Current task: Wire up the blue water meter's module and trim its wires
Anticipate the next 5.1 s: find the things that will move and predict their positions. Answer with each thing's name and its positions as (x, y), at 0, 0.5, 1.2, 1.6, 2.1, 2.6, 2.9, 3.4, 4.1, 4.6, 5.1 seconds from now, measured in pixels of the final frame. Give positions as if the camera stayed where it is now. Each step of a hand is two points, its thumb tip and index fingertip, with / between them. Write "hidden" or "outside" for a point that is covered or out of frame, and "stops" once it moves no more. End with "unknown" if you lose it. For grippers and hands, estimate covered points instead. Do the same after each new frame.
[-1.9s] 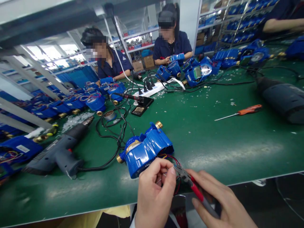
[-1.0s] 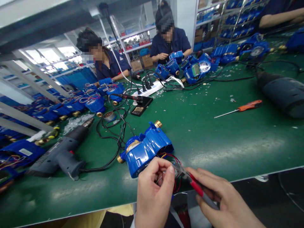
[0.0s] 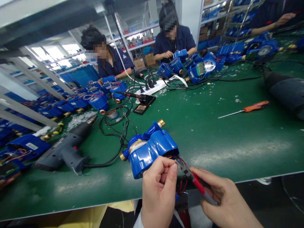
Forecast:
red-handled wire cutters: (196, 182) (240, 159) (217, 176) (208, 180) (207, 188) (208, 188) (202, 189) (199, 191) (200, 190) stops
blue meter module with wires: (176, 194) (179, 200) (178, 197) (177, 197) (168, 192) (178, 197) stops
left hand: (175, 164)/(178, 173) (175, 164)/(178, 173) (171, 167)/(177, 167) (174, 170)/(177, 172) (183, 179)/(177, 170) (174, 170)/(175, 173) (172, 169)/(174, 173) (174, 172)/(177, 175) (174, 172)/(178, 177) stops
right hand: (193, 195)/(178, 177) (225, 172)/(219, 152) (208, 186)/(199, 164) (211, 185)/(196, 165) (217, 186)/(198, 166) (212, 191)/(200, 174) (207, 196)/(194, 177) (206, 198)/(190, 180) (201, 199)/(186, 177) (202, 201)/(186, 176) (202, 204)/(189, 180)

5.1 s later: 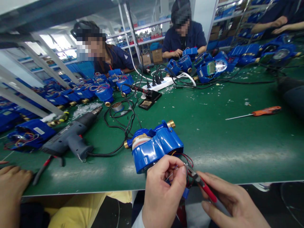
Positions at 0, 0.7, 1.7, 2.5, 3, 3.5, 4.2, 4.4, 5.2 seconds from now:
red-handled wire cutters: (204, 186) (225, 170) (209, 184) (211, 183) (204, 185) (205, 186) (203, 184) (203, 185) (202, 181)
blue meter module with wires: (184, 193) (183, 191) (173, 185) (184, 191) (184, 192) stops
left hand: (182, 167)/(184, 172) (180, 166)/(183, 171) (188, 172)/(185, 174) (181, 164)/(184, 167) (181, 165)/(185, 171) (182, 167)/(185, 173) (183, 165)/(183, 169) (184, 166)/(184, 169) (186, 165)/(185, 170)
right hand: (203, 200)/(192, 176) (215, 187)/(205, 164) (216, 184)/(205, 165) (215, 190)/(204, 171) (210, 190)/(192, 173) (211, 190)/(193, 174) (211, 191)/(189, 173) stops

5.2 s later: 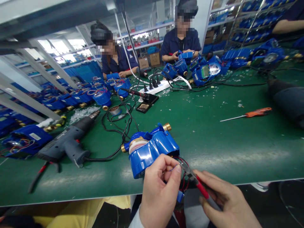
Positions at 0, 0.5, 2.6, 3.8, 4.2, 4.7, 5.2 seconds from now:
red-handled wire cutters: (198, 183) (199, 183) (198, 139) stops
blue meter module with wires: (180, 196) (179, 196) (172, 181) (173, 162) (171, 169) (168, 170) (168, 168)
blue water meter with brass fittings: (152, 151) (152, 151) (152, 151) (151, 140) stops
left hand: (181, 167)/(180, 172) (179, 164)/(181, 170) (163, 166)/(170, 167) (164, 172)/(165, 160) (170, 180)/(163, 168) (165, 186)/(168, 183) (166, 182)/(172, 182)
right hand: (205, 193)/(184, 174) (196, 199)/(182, 176) (179, 173)/(177, 167) (175, 172)/(172, 160) (186, 178)/(182, 166) (202, 159)/(198, 158) (185, 153)/(182, 157)

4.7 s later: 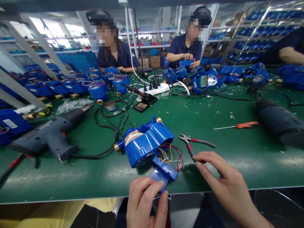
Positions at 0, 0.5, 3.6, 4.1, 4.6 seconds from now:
blue meter module with wires: (162, 173) (163, 172) (161, 173) (161, 173) (154, 175)
right hand: (197, 164)/(193, 163) (182, 157)/(178, 161) (189, 161)/(186, 154) (181, 175)/(172, 164) (172, 180)/(159, 171)

